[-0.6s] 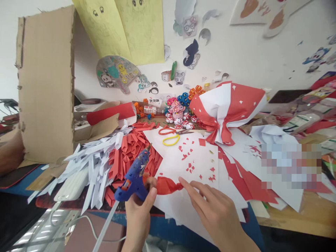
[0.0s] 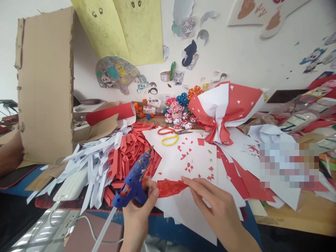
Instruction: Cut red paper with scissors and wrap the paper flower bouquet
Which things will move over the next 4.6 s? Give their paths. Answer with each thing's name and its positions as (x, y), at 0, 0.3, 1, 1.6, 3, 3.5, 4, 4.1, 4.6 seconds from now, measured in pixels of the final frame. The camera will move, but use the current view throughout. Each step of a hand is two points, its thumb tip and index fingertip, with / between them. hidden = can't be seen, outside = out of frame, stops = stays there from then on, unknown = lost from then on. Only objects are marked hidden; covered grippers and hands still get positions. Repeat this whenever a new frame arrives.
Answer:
blue hot glue gun: (133, 182) (130, 183) (134, 177) (133, 171) (170, 187) (162, 184) (157, 181) (157, 180) (162, 180)
red ribbon strip: (169, 188) (167, 187) (166, 181) (160, 175) (167, 147) stops
left hand: (158, 186)/(150, 189) (156, 184)/(144, 181) (152, 180)/(147, 178) (148, 176)/(145, 174) (175, 197)/(171, 195) (166, 193)/(168, 186) (162, 190)/(165, 183) (163, 188)/(166, 181) (163, 186)/(168, 189)
right hand: (195, 190)/(183, 179) (198, 186)/(192, 176) (189, 177)/(183, 176) (179, 168)/(174, 164) (218, 168)/(220, 174) (208, 175)/(205, 174) (204, 176)/(204, 176) (205, 175)/(203, 176) (201, 171)/(201, 175)

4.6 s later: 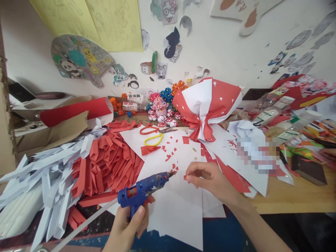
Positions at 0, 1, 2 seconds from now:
blue hot glue gun: (143, 191) (146, 197) (147, 199)
left hand: (143, 201)/(151, 200) (143, 209)/(153, 214) (143, 211)/(151, 216)

